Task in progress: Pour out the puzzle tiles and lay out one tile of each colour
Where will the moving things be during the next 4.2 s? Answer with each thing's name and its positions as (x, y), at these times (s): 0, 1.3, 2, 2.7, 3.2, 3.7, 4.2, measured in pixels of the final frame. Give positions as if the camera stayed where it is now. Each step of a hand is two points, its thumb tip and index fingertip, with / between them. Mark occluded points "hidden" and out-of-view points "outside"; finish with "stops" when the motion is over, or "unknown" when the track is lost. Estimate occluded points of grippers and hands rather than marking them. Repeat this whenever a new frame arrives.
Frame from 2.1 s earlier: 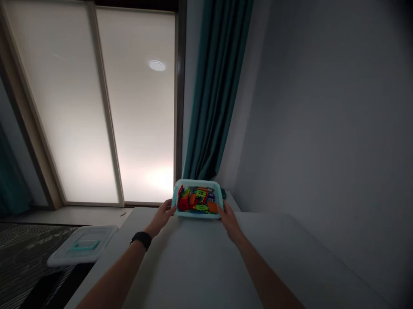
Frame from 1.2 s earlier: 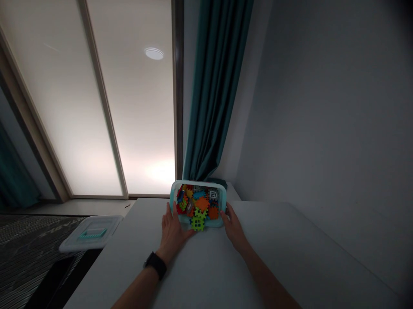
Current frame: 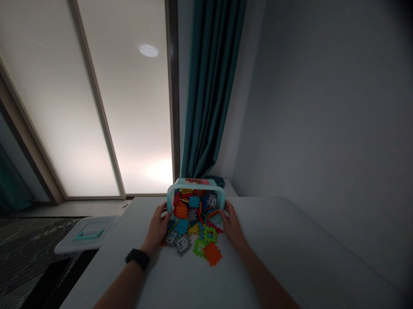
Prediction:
pile of colourful puzzle tiles: (196, 221) (195, 227) (194, 231) (189, 247) (189, 249) (189, 250) (186, 256)
left hand: (170, 212)/(170, 202) (171, 218)/(169, 208) (166, 215)/(166, 206) (168, 216)/(167, 206) (169, 214)/(169, 206) (166, 213)/(166, 205) (160, 220)/(161, 206)

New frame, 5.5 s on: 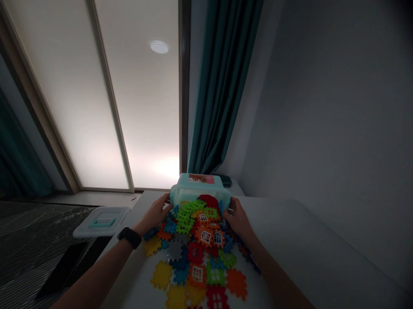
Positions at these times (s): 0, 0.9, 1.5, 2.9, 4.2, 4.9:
teal plastic storage box: (201, 191) (198, 188) (199, 192) (199, 186) (190, 186) (189, 184)
left hand: (173, 205)/(176, 196) (168, 203)/(169, 193) (169, 211)/(169, 201) (168, 204)/(168, 196) (164, 188)/(165, 179) (168, 187)/(167, 180)
right hand: (223, 209)/(226, 200) (224, 206)/(226, 195) (226, 212)/(228, 201) (226, 206)/(227, 195) (215, 191)/(215, 181) (209, 189)/(210, 181)

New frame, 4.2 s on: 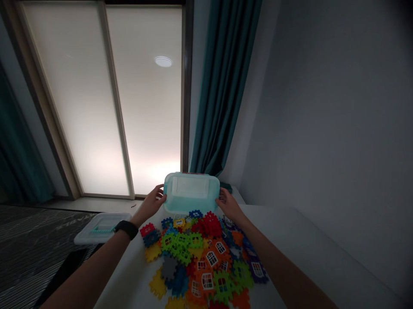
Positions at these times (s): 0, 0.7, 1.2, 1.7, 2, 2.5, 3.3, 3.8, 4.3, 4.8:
teal plastic storage box: (192, 193) (190, 192) (178, 187) (155, 192) (152, 194) stops
left hand: (167, 194)/(167, 186) (170, 194)/(169, 187) (157, 188)/(157, 182) (132, 185)/(135, 191) (130, 188)/(131, 190) (178, 197)/(183, 198) (200, 228)/(202, 220) (195, 220)/(197, 215) outside/(215, 263) (189, 297)/(196, 252)
right hand: (215, 198)/(216, 189) (210, 197)/(211, 188) (199, 189)/(199, 180) (175, 182)/(175, 179) (173, 182)/(172, 180) (200, 194)/(196, 193) (209, 214)/(208, 210) (208, 221)/(206, 218) outside/(210, 263) (194, 299)/(192, 254)

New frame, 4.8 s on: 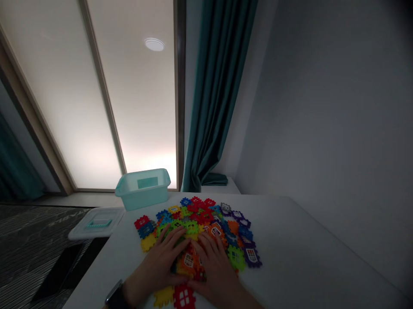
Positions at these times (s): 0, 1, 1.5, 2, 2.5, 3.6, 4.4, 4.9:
pile of colourful puzzle tiles: (195, 242) (192, 241) (190, 242) (191, 242) (191, 242) (187, 242) stops
left hand: (186, 283)/(192, 242) (184, 275)/(192, 238) (199, 254)/(203, 228) (196, 235)/(199, 225) (194, 234)/(196, 224) (159, 224)/(159, 213) (174, 222)/(176, 209) (217, 284)/(218, 239)
right hand: (192, 284)/(189, 243) (221, 218)/(220, 211) (214, 219)/(213, 210) (228, 212)/(223, 207) (216, 205)/(216, 201) (180, 203)/(182, 197) (193, 196)/(193, 193) (216, 240)/(215, 222)

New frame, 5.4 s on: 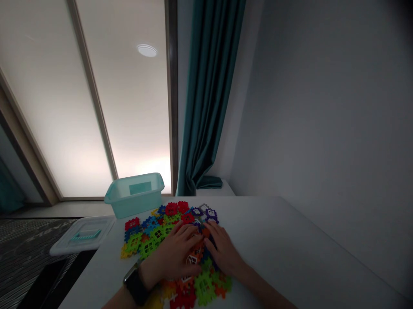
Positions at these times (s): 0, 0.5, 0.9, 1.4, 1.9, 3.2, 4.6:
lime green window tile: hidden hidden hidden hidden hidden (172, 230) (189, 229)
left hand: (200, 272)/(206, 238) (187, 235)/(190, 225) (183, 233)/(185, 227) (177, 234)/(180, 227) (183, 249)/(185, 232) (173, 239)/(176, 227) (181, 229)/(184, 230)
right hand: (205, 238)/(203, 224) (205, 210)/(201, 208) (214, 213)/(210, 208) (206, 227)/(202, 225) (196, 248)/(194, 238) (197, 247)/(192, 235) (197, 231)/(193, 232)

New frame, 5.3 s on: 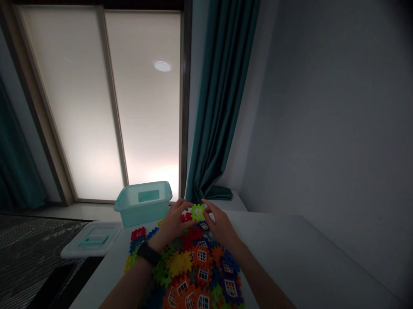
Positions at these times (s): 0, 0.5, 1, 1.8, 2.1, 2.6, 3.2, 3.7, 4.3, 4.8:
lime green window tile: (198, 212) (201, 209) (201, 213) (202, 207) (197, 208) (199, 210) (202, 210) (200, 209) (201, 216) (202, 219)
left hand: (195, 221)/(193, 208) (198, 218)/(197, 206) (197, 224)/(195, 210) (194, 208)/(195, 210) (192, 202)/(194, 210) (196, 213)/(196, 208) (197, 219)/(198, 204) (197, 212)/(195, 213) (196, 209)/(195, 222) (200, 226)/(196, 217)
right hand: (204, 213)/(200, 202) (205, 217)/(202, 202) (206, 221)/(202, 206) (203, 216)/(207, 207) (200, 216)/(202, 213) (205, 219)/(200, 207) (208, 219)/(204, 207) (209, 211)/(205, 212) (206, 212)/(205, 216) (206, 226)/(203, 219)

